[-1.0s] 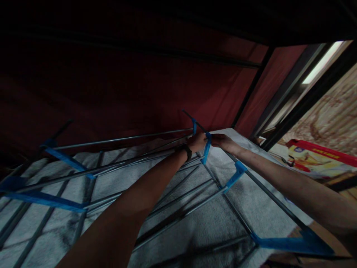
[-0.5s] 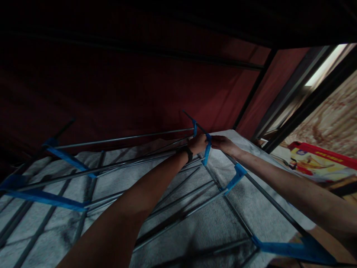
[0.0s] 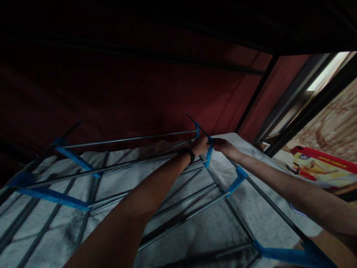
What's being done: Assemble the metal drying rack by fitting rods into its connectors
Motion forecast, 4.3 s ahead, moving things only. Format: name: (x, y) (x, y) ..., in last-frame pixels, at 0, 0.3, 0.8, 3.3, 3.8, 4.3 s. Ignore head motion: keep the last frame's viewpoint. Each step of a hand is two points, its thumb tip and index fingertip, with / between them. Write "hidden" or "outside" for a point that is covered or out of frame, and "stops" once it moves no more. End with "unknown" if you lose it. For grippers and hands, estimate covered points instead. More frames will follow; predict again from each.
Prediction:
left hand: (210, 146)/(209, 148) (188, 131)/(188, 132) (177, 136)/(180, 136) (178, 134)/(179, 134) (199, 149)/(197, 152) (199, 150)/(198, 153)
right hand: (211, 145)/(208, 143) (209, 134)/(208, 131) (191, 126)/(195, 129) (188, 126)/(192, 130) (207, 137)/(206, 141) (207, 147)/(207, 150)

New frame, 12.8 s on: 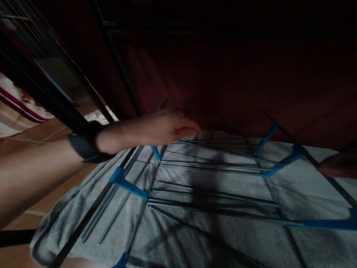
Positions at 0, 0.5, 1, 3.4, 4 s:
metal drying rack with blue connectors: hidden (206, 172) (205, 163) (211, 171) (212, 171)
thin metal rod: (212, 169) (212, 169) (202, 166) (212, 166) (214, 169)
left hand: (192, 135)/(192, 135) (146, 154)/(146, 150) (162, 162)/(159, 159) (160, 162)/(159, 165) (159, 164)/(160, 165)

